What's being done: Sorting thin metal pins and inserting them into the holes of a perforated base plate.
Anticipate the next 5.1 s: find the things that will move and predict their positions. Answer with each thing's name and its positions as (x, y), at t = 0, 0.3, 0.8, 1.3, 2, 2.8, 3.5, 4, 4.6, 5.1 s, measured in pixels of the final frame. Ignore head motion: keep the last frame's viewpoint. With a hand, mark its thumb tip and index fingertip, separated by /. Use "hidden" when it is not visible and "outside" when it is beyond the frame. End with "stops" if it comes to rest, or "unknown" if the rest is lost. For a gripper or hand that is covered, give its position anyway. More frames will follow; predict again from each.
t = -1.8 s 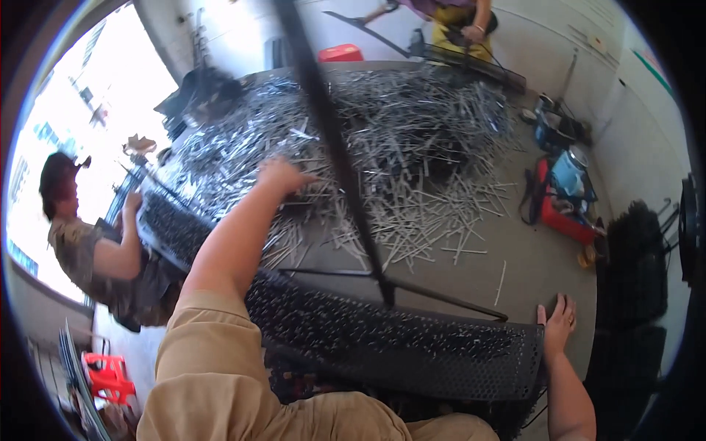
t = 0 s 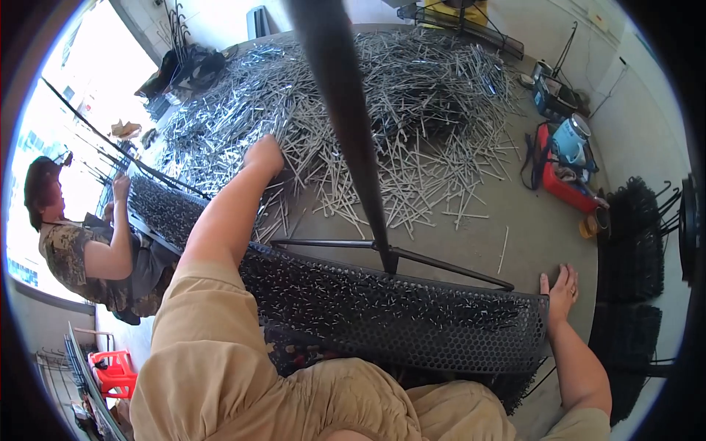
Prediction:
bundle of thin metal pins: (276, 138) (274, 116) (266, 74) (268, 57) (307, 46) (308, 63) (352, 413) (369, 434) (373, 426) (389, 420)
left hand: (261, 158)/(257, 146) (259, 134)/(251, 124) (251, 58)/(258, 54) (251, 42)/(259, 39) (314, 40)/(310, 40) (310, 36)/(313, 45) (374, 415)/(373, 408) outside/(387, 426) outside/(384, 417) (368, 434)/(388, 419)

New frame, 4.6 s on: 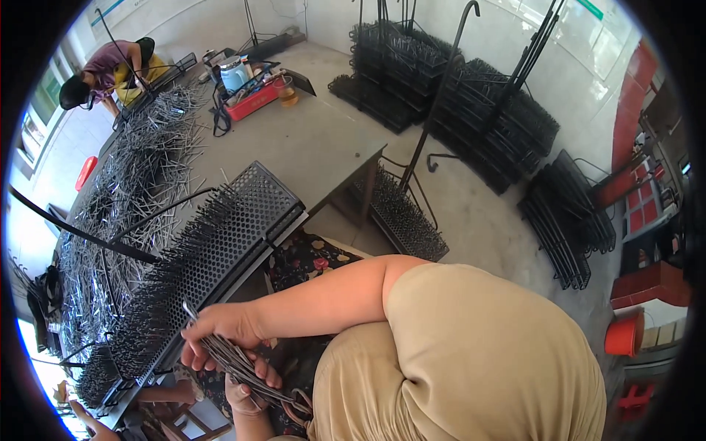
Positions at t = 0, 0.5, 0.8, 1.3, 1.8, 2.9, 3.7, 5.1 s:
bundle of thin metal pins: (234, 362) (237, 346) (237, 338) (244, 344) (217, 359) (236, 357) (194, 359) (230, 352)
left hand: (242, 391)/(251, 353) (250, 374)/(260, 351) (255, 364)/(263, 359) (262, 347)/(265, 348) (234, 351)/(238, 351) (259, 346)/(252, 334) (204, 350)/(205, 347) (248, 349)/(247, 342)
right hand: (185, 338)/(198, 356) (183, 290)/(203, 322) (191, 270)/(205, 299) (194, 260)/(213, 282) (208, 261)/(223, 281) (209, 352)/(191, 346) (208, 327)/(195, 302) (228, 318)/(220, 314)

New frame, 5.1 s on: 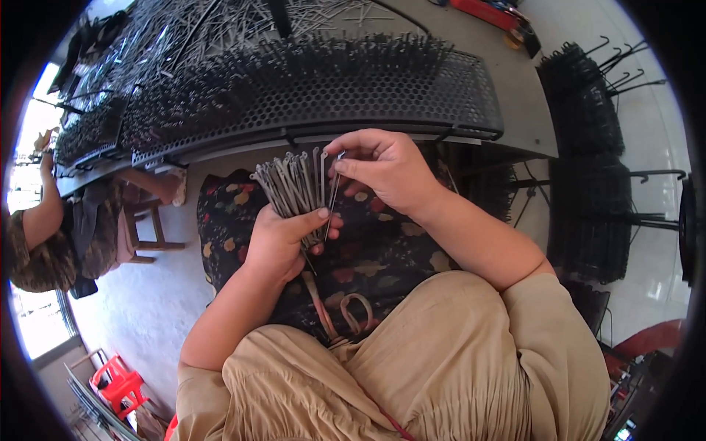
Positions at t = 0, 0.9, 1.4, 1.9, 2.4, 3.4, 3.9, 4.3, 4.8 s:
bundle of thin metal pins: (296, 196) (316, 193) (307, 190) (304, 189) (305, 189) (264, 180) (282, 182) (292, 184) (290, 180)
few thin metal pins: (334, 185) (334, 55) (299, 45) (299, 40) hidden hidden hidden hidden hidden
left hand: (324, 210)/(326, 200) (336, 209)/(338, 208) (328, 207)/(330, 204) (325, 205)/(326, 204) (327, 205)/(327, 204) (285, 187)/(305, 185) (304, 195)/(307, 193) (318, 199)/(319, 198) (315, 196)/(316, 194)
right hand: (339, 161)/(330, 148) (364, 42)/(365, 39) (314, 43)/(309, 34) (312, 42)/(308, 32) (312, 54)/(310, 44) (308, 246)/(286, 243) (336, 63)/(328, 36) (322, 35)/(313, 18) (330, 38)/(317, 19)

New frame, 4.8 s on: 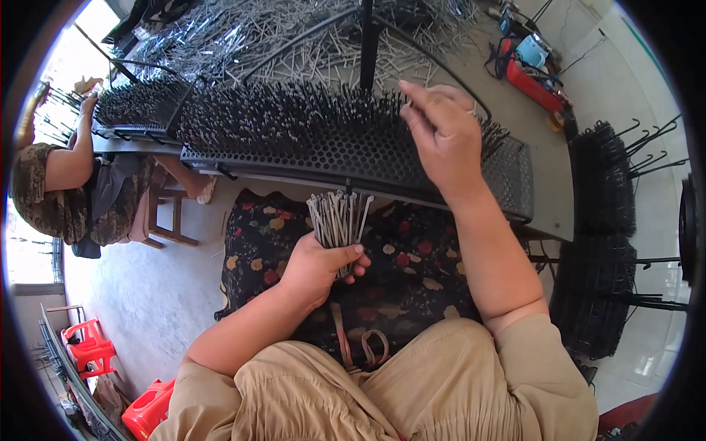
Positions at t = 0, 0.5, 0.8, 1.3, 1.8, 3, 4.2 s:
left hand: (359, 247)/(360, 245) (362, 244)/(363, 242) (359, 241)/(361, 234) (359, 243)/(365, 227) (368, 253)/(372, 241) stops
right hand: (411, 108)/(406, 88) (409, 117)/(405, 104) (365, 206)/(367, 195) (361, 208)/(363, 209) (356, 214)/(355, 185) (371, 217)/(373, 199) (374, 216)/(373, 209)

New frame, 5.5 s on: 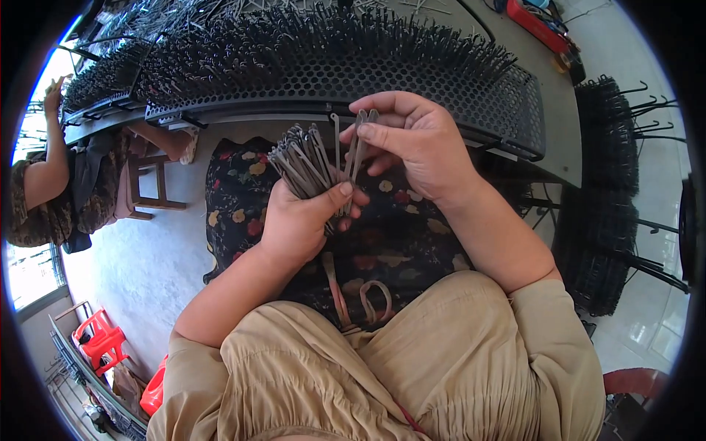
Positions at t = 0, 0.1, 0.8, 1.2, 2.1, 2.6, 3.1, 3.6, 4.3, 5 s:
few thin metal pins: (359, 143) (356, 143) (426, 77) (430, 39) (427, 23) hidden hidden hidden hidden hidden
left hand: (347, 185)/(352, 179) (347, 181)/(351, 176) (337, 174)/(340, 177) (337, 176)/(340, 179) stops
right hand: (364, 127)/(356, 115) (362, 132)/(357, 120) (449, 50)/(445, 30) (449, 23)/(455, 14) (440, 6)/outside (416, 33)/(406, 18) (418, 33)/(415, 22) (410, 21)/(418, 17) (407, 19)/(413, 17) (434, 28)/(438, 24)

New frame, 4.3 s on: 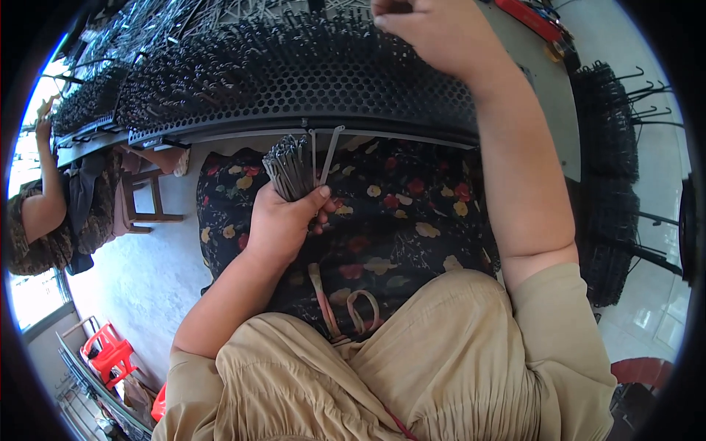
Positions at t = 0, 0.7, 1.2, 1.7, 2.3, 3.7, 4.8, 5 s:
bundle of thin metal pins: (292, 173) (290, 175) (292, 178) (314, 145) (319, 144) (308, 164) (307, 157) (319, 161)
thin metal pin: hidden hidden hidden hidden hidden hidden (362, 145) (381, 146)
left hand: (323, 189)/(323, 191) (324, 191)/(325, 195) (328, 193)/(328, 193) (348, 163)/(348, 164) (347, 163)/(347, 165) (328, 172)/(334, 168) (340, 165)/(342, 157) (356, 176)/(359, 167)
right hand: (378, 18)/(384, 15) (406, 27)/(409, 22) (396, 47)/(389, 34) (468, 52)/(462, 40) (467, 51)/(462, 38) (399, 60)/(389, 38) (378, 142)/(392, 100) (396, 139)/(395, 100)

